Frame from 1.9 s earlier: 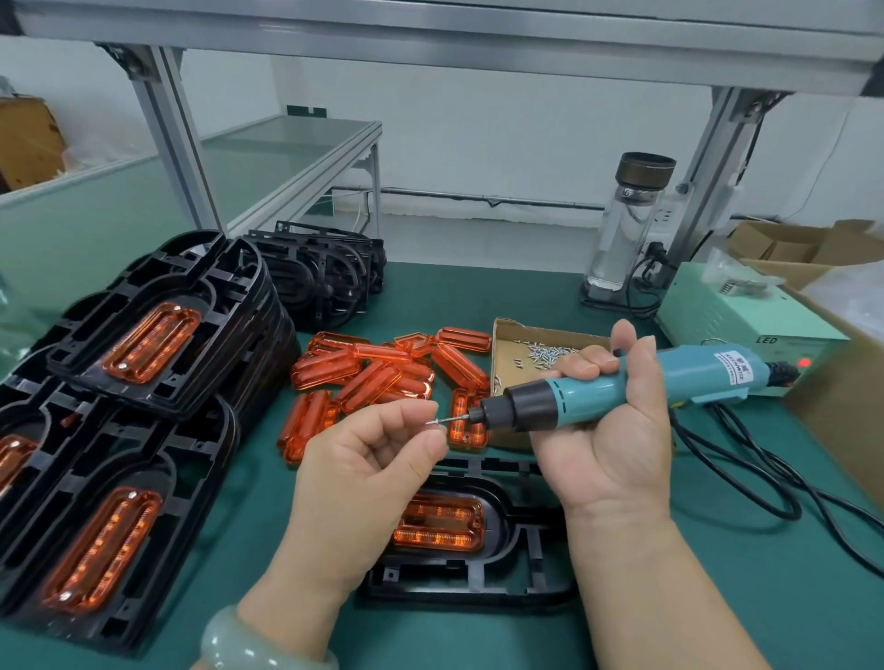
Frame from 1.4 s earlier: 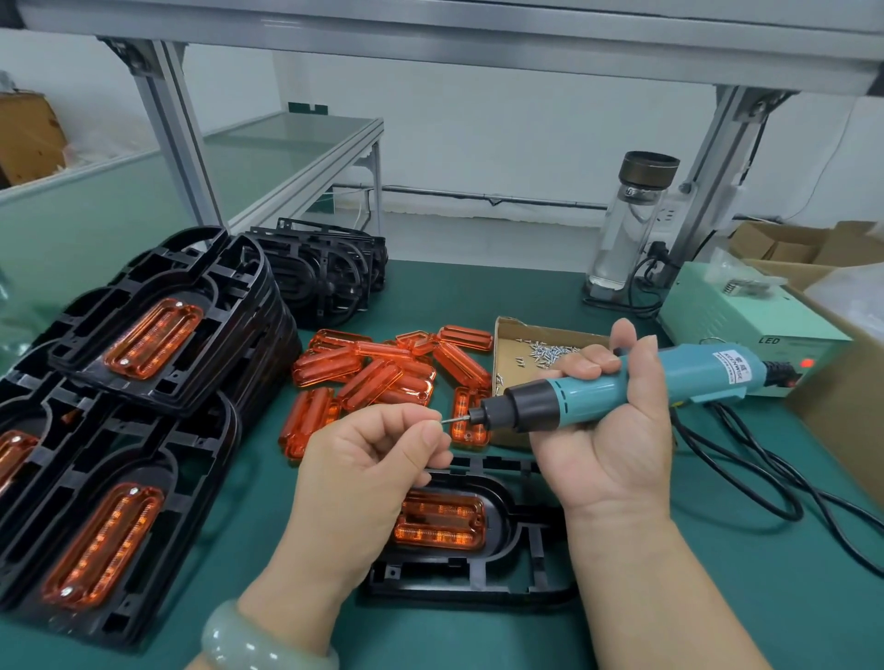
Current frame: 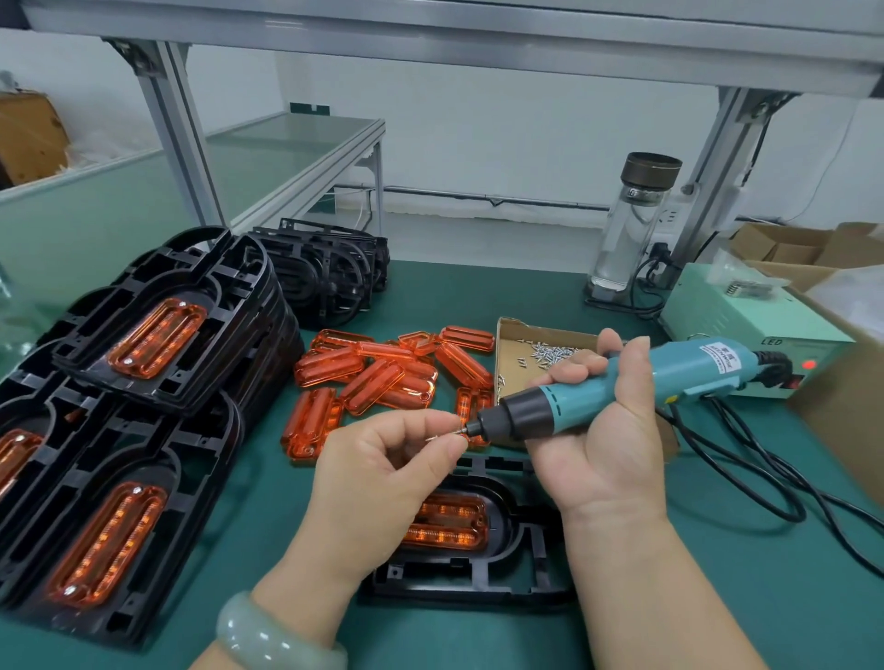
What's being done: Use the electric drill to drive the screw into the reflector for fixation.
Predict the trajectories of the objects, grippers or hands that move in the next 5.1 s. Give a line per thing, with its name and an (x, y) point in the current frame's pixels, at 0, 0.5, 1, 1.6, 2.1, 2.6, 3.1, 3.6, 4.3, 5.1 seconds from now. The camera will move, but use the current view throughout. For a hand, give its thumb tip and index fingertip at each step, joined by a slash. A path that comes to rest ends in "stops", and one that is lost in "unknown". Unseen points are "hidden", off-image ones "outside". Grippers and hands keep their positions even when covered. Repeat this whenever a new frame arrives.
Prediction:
teal electric screwdriver: (624, 385) (672, 374) (658, 353) (649, 347) (639, 343) (621, 328) (617, 330) (616, 331) (617, 331) (621, 339)
small silver screw: (434, 438) (496, 457) (503, 497) (491, 505) (488, 511) (482, 516) stops
left hand: (464, 439)/(466, 418) (471, 517)/(481, 495) (468, 501)/(478, 492) (468, 501)/(476, 494) (466, 503)/(475, 494) (468, 503)/(476, 492) (470, 499)/(480, 485) (469, 502)/(478, 486) stops
right hand: (637, 332)/(609, 333) (688, 315)/(653, 324) (620, 314)/(615, 329) (591, 323)/(587, 329) (574, 324)/(577, 333) (540, 337)/(535, 324) (539, 342)/(533, 328) (534, 345)/(541, 335) (531, 346)/(534, 322) (546, 339)/(547, 329)

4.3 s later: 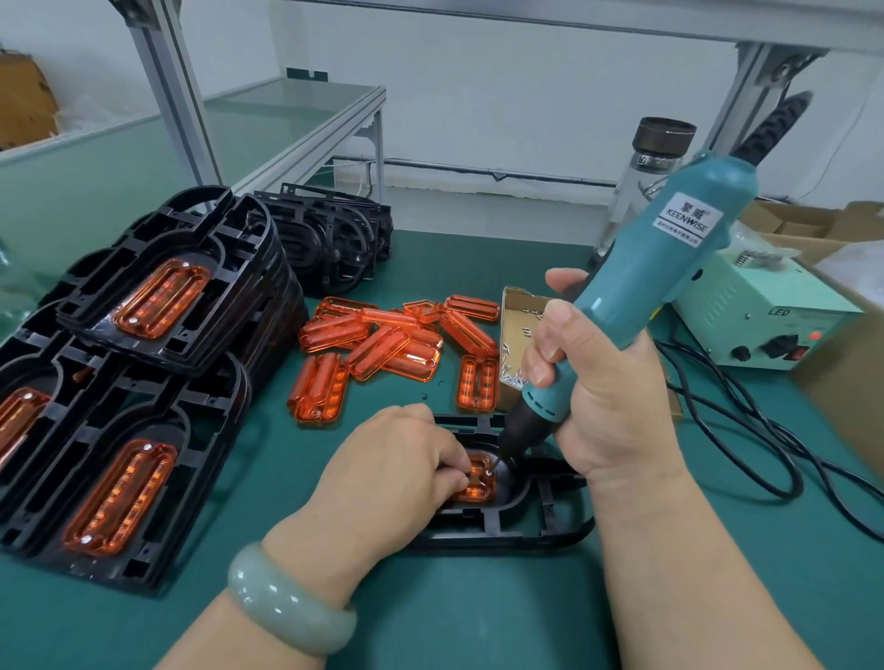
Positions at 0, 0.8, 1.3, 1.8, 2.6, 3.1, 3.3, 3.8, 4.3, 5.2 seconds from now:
teal electric screwdriver: (630, 290) (634, 299) (674, 294) (666, 315) (698, 316) (721, 321) (742, 321) (717, 333) (706, 332) (695, 331)
black plastic base with orange reflector: (479, 485) (479, 485) (479, 485) (479, 485) (491, 485) (505, 502) (499, 502) stops
left hand: (475, 462)/(482, 452) (474, 460)/(482, 454) (472, 464)/(480, 457) (483, 456)/(472, 457) (516, 494)/(489, 455) (532, 514)/(499, 466) (511, 453)/(490, 453) (554, 352)/(565, 335) (548, 384)/(559, 372) (565, 346)/(562, 352)
right hand: (541, 306)/(545, 282) (556, 299)/(558, 290) (603, 286)/(597, 273) (627, 281)/(612, 275) (668, 273)/(647, 273) (706, 274)/(677, 275) (731, 274)/(700, 279) (693, 278)/(687, 304) (684, 275)/(677, 303) (683, 278)/(658, 296)

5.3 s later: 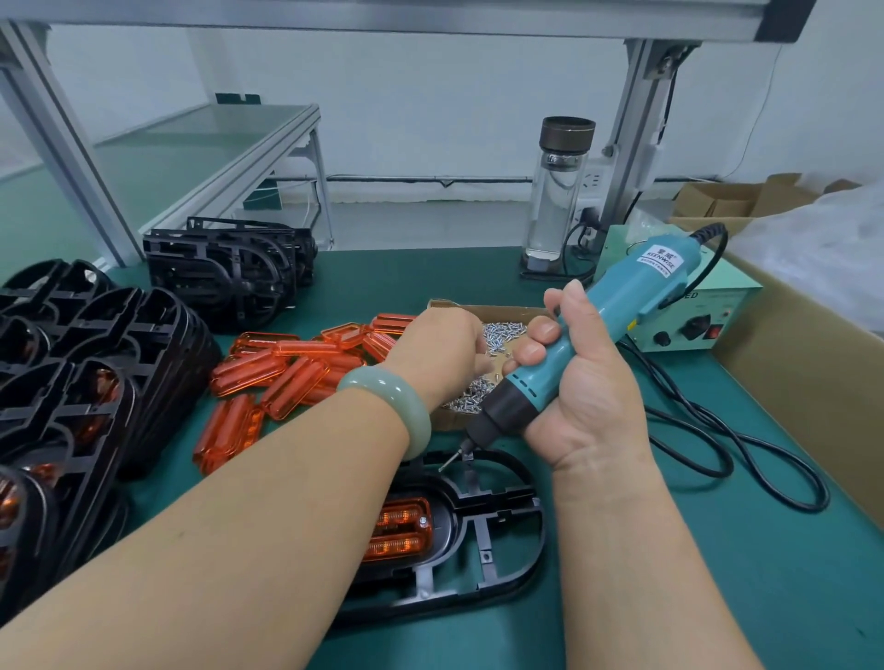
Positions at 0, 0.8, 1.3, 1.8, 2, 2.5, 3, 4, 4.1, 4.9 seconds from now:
teal electric screwdriver: (590, 332) (587, 334) (573, 336) (555, 355) (557, 357) stops
left hand: (490, 349)/(480, 359) (459, 341)/(476, 331) (370, 364)/(383, 354) (337, 406)/(345, 401) (346, 420)/(350, 397) (362, 429)/(362, 399) (365, 423)/(380, 413) (366, 426)/(389, 419) stops
right hand: (567, 282)/(551, 298) (570, 284)/(553, 299) (557, 287)/(542, 301) (554, 296)/(536, 307) (562, 297)/(547, 310) (563, 298)/(548, 316) stops

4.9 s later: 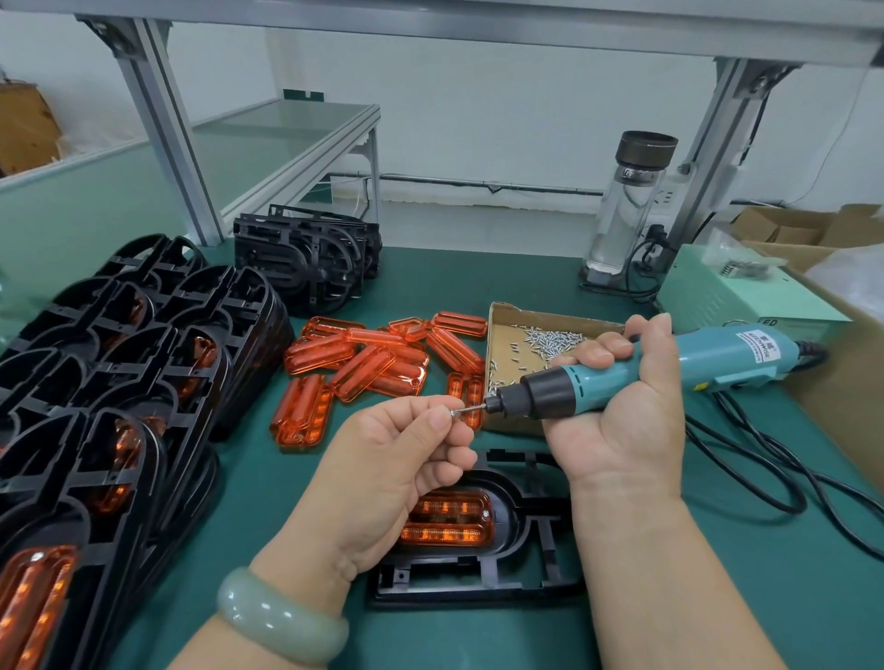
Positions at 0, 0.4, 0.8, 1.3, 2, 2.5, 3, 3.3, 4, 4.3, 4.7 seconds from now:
teal electric screwdriver: (644, 372) (644, 373) (646, 370) (652, 372) (654, 371) (654, 369) (652, 370) (649, 370) (658, 354) (638, 348) (609, 341)
black plastic base with orange reflector: (478, 528) (478, 528) (478, 528) (478, 528) (478, 528) (478, 528) (478, 528) (478, 528) (507, 529) stops
small silver screw: (453, 412) (455, 410) (457, 411) (461, 407) (458, 404) (459, 403) (457, 405) (457, 409) (467, 439) (457, 473) (449, 496)
left hand: (448, 414)/(466, 407) (450, 412)/(468, 407) (453, 404)/(479, 416) (457, 407)/(478, 403) (454, 406)/(471, 405) (451, 403)/(466, 400) (455, 402)/(461, 397) (452, 410)/(464, 404) (451, 510)/(448, 469) (459, 541)/(464, 484) (458, 543)/(455, 490)
right hand: (653, 309)/(636, 331) (655, 309)/(640, 334) (654, 304)/(640, 333) (663, 302)/(647, 332) (670, 307)/(650, 332) (659, 301)/(643, 328) (664, 305)/(646, 331) (658, 303)/(644, 337) (630, 299)/(635, 325) (587, 303)/(596, 323) (548, 310)/(558, 322)

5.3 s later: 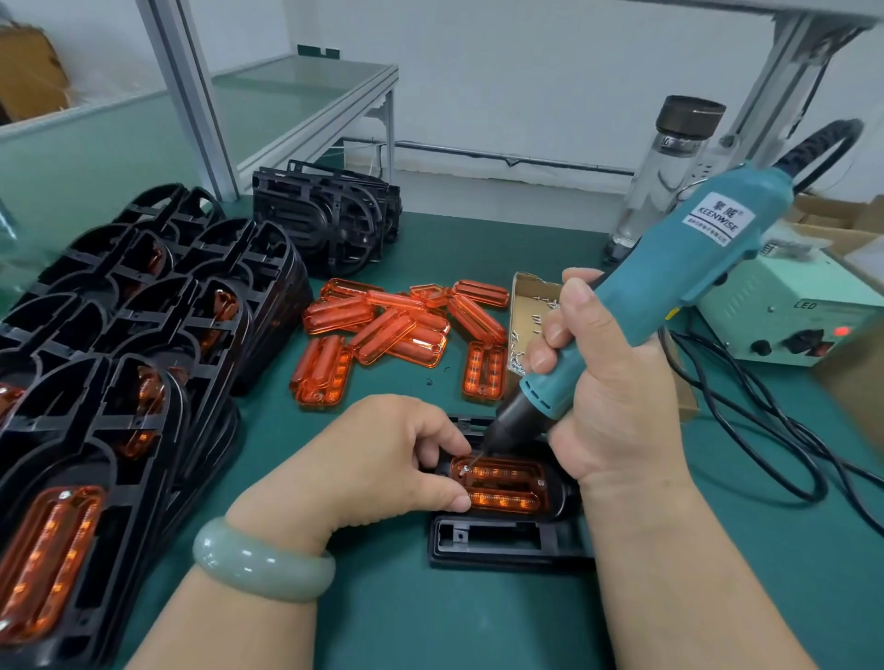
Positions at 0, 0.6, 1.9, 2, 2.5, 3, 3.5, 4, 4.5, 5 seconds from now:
teal electric screwdriver: (639, 298) (637, 293) (624, 277) (607, 270) (586, 263) (597, 272) (595, 273) (597, 283) (640, 282) (740, 312)
left hand: (473, 506)/(472, 455) (474, 505)/(472, 459) (477, 501)/(467, 470) (480, 502)/(478, 471) (489, 506)/(483, 468) (487, 504)/(475, 468) (484, 507)/(483, 469) (484, 506)/(479, 467) (488, 504)/(471, 468) (534, 523)/(534, 405)
right hand: (561, 286)/(563, 282) (554, 288)/(559, 279) (521, 315)/(494, 284) (509, 318)/(484, 284) (482, 313)/(484, 287) (490, 321)/(488, 283) (485, 316)/(494, 286) (496, 322)/(498, 290) (545, 313)/(519, 284) (732, 262)/(702, 254)

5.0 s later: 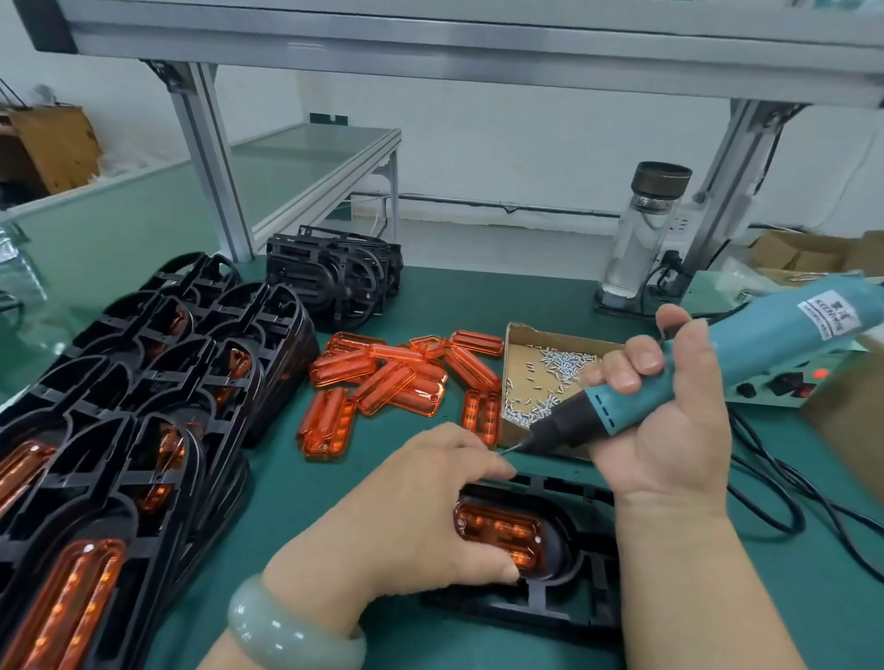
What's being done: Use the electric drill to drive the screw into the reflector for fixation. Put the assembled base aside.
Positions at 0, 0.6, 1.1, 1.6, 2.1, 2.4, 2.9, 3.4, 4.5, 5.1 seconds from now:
teal electric screwdriver: (698, 366) (733, 386) (651, 388) (640, 379) (634, 380) (627, 383) (617, 381) (618, 385) (602, 389) (571, 399)
black plastic base with orange reflector: (522, 550) (498, 464) (222, 256) (183, 298) (164, 300) (154, 329) stops
empty black plastic base: (327, 283) (327, 283) (327, 283) (327, 283) (327, 283) (327, 283) (323, 278) (325, 283) (464, 363) (451, 328)
left hand: (525, 570)/(524, 453) (517, 528)/(503, 376) (283, 290)/(198, 248) (246, 317)/(165, 301) (259, 313)/(187, 285) (351, 276)/(327, 250) (384, 303)/(388, 268) (385, 273)/(379, 265) (378, 377)/(386, 326) (446, 352)/(456, 309)
right hand: (685, 323)/(661, 315) (773, 337)/(744, 337) (673, 328)/(648, 333) (653, 330)/(626, 331) (642, 332)/(618, 334) (630, 333)/(609, 335) (617, 336)/(598, 333) (615, 336)/(598, 336) (607, 331)/(565, 341) (565, 338)/(557, 365)

